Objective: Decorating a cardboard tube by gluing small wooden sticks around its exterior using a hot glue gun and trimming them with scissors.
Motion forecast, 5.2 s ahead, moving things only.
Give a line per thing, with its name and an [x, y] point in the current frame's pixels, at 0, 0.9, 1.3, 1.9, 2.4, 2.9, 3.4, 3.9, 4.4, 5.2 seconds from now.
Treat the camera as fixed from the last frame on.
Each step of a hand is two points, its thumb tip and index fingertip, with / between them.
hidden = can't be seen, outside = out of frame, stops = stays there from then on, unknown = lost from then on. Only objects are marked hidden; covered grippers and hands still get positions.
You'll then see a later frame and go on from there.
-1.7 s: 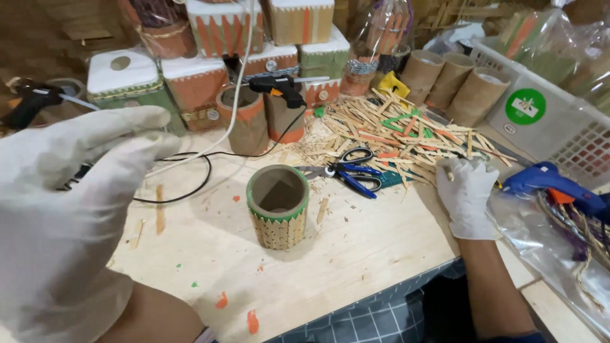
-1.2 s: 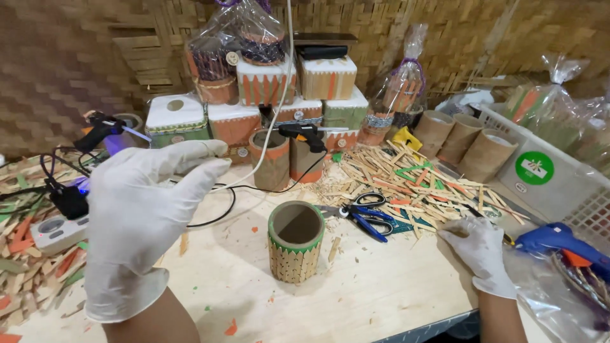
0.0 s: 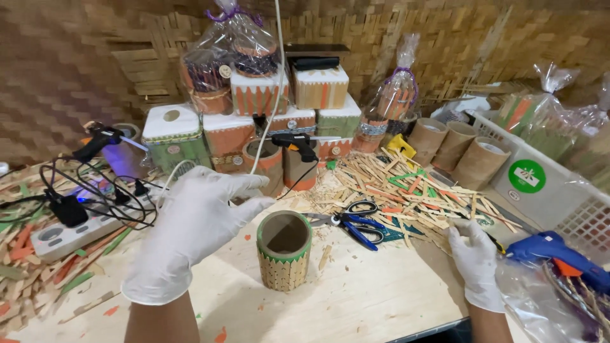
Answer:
black hot glue gun: [296, 144] [296, 144] [296, 144] [296, 144] [296, 144] [303, 134] [338, 108] [338, 102] [322, 119] [316, 125]
notched wooden stick: hidden [292, 164] [266, 147] [282, 154] [271, 156] [271, 133] [267, 117] [258, 112] [262, 109] [268, 110]
left hand: [264, 202]/[260, 185] [260, 150]/[272, 141] [243, 154]/[250, 146] [251, 160]/[259, 148] [242, 161]/[251, 156] [239, 152]/[247, 144] [240, 142]/[242, 133] [240, 140]/[239, 132] [243, 140]/[239, 130] [250, 139]/[244, 130]
right hand: [451, 232]/[452, 224] [310, 168]/[314, 164] [311, 138]/[317, 132] [301, 155]/[299, 155] [330, 138]/[319, 161] [313, 143]/[304, 150] [325, 138]/[324, 129] [323, 140]/[322, 133] [306, 140]/[314, 146] [305, 148]/[313, 148]

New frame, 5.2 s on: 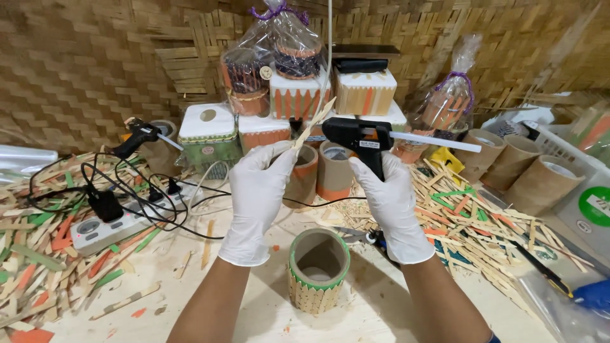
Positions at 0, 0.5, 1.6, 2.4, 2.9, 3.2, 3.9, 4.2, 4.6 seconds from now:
black hot glue gun: [362, 138] [359, 137] [384, 124] [337, 149] [334, 152] [334, 154] [334, 159] stops
notched wooden stick: [315, 122] [313, 121] [307, 127] [316, 125] [328, 129] [331, 128] [424, 177] [439, 216] [499, 245]
left hand: [294, 152]/[288, 141] [294, 152]/[287, 142] [290, 158]/[285, 147] [299, 158]/[292, 147] [308, 159]/[303, 154] [316, 165]/[314, 158] [326, 194]/[337, 189] [369, 286]/[369, 188] [270, 190]/[290, 188]
right hand: [349, 163]/[358, 164] [350, 164]/[359, 163] [370, 143]/[382, 136] [350, 160]/[351, 159] [344, 159]/[351, 154] [334, 162]/[332, 143] [384, 203]/[385, 197] [418, 250]/[417, 245] [477, 272]/[473, 272]

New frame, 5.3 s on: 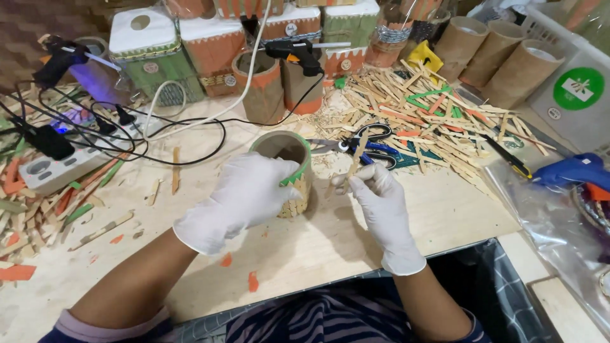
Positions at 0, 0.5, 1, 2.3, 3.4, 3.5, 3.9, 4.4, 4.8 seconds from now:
notched wooden stick: [356, 157] [304, 162] [296, 172] [290, 179] stops
left hand: [294, 194]/[295, 168] [280, 188]/[282, 164] [276, 189]/[281, 175] [276, 180]/[282, 168] stops
right hand: [344, 176]/[348, 181] [323, 182]/[326, 179] [316, 196]/[320, 186] [309, 196]/[307, 188] [307, 197]/[299, 184] [308, 197]/[298, 184] [306, 197]/[296, 186] [306, 199]/[297, 189] [318, 194]/[312, 181]

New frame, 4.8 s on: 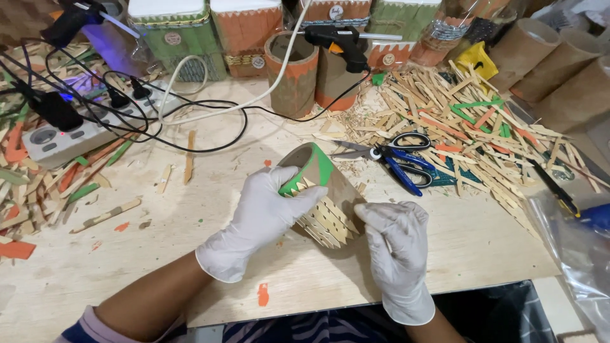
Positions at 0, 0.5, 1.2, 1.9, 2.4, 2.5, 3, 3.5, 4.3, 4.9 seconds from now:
green-rimmed cardboard tube covered with wooden sticks: [319, 194] [319, 195] [319, 195] [322, 196] [309, 186] [305, 184] [315, 184] [318, 192] stops
notched wooden stick: hidden hidden hidden hidden hidden hidden hidden hidden [310, 45] [324, 21]
left hand: [317, 196]/[317, 187] [318, 195]/[318, 183] [317, 192]/[316, 183] [320, 227]/[313, 196] [307, 220]/[322, 208] [310, 226]/[312, 203] [310, 226]/[311, 200] [330, 228]/[339, 153] [295, 52]/[300, 80] [284, 49]/[290, 60]
right hand: [360, 226]/[356, 210] [347, 232]/[351, 222] [361, 225]/[358, 207] [345, 235]/[340, 211] [436, 192]/[439, 167] [514, 159]/[523, 151] [511, 187]/[513, 185] [513, 144]/[510, 145] [318, 35]/[322, 38] [378, 8]/outside

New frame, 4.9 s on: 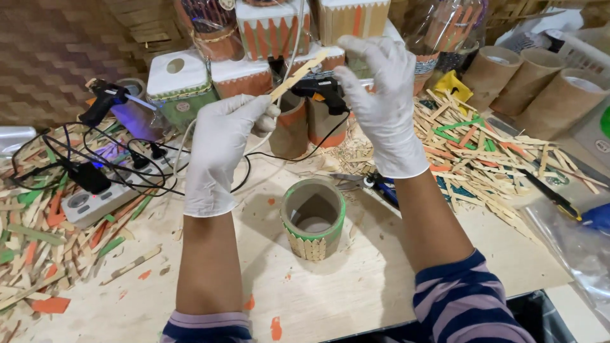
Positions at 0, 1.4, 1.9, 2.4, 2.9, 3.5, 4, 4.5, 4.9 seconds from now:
black hot glue gun: [322, 92] [327, 75] [353, 38] [329, 54] [320, 62] stops
notched wooden stick: [296, 76] [281, 71] [261, 55] [258, 49] [265, 52] [265, 52] [265, 56] [264, 61] [263, 63]
left hand: [267, 102]/[273, 109] [260, 100]/[265, 105] [241, 89]/[247, 95] [239, 87]/[246, 96] [246, 88]/[252, 100] [248, 87]/[252, 97] [251, 90]/[256, 100] stops
right hand: [333, 64]/[336, 40] [332, 83]/[328, 94] [340, 61]/[342, 65] [312, 78]/[324, 81] [307, 87]/[317, 97] [308, 92]/[318, 94] [308, 89]/[317, 92] [303, 90]/[314, 88] [310, 92]/[319, 82]

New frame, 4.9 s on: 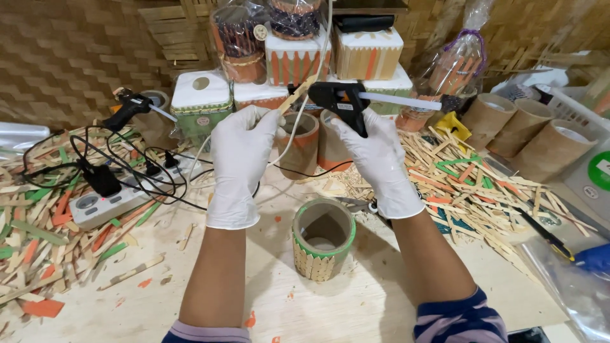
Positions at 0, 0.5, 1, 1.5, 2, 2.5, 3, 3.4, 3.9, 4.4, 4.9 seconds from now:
green-rimmed cardboard tube covered with wooden sticks: [322, 239] [322, 239] [322, 239] [322, 239] [322, 239] [322, 239] [320, 240] [301, 218] [299, 220] [300, 216] [302, 216]
black hot glue gun: [340, 101] [351, 111] [332, 116] [332, 115] [327, 118] stops
notched wooden stick: [296, 95] [286, 81] [294, 87] [302, 91] [334, 91] [365, 96] [418, 91] [377, 98] [335, 184] [317, 211] [314, 211]
left hand: [281, 119]/[285, 127] [261, 112]/[266, 118] [270, 112]/[276, 119] [279, 120]/[283, 125] [304, 121]/[312, 132] [335, 140]/[345, 149] [348, 250]/[330, 243] [307, 185]/[294, 192] [310, 188]/[295, 204] [309, 177]/[299, 202] [306, 180]/[302, 196]
right hand: [333, 124]/[340, 116] [355, 120]/[355, 120] [345, 120]/[342, 123] [346, 120]/[342, 127] [330, 118]/[331, 102] [357, 123]/[353, 108] [418, 100]/[422, 78] [366, 136]/[381, 113] [332, 211]/[339, 197] [320, 228]/[326, 218] [322, 228]/[323, 220]

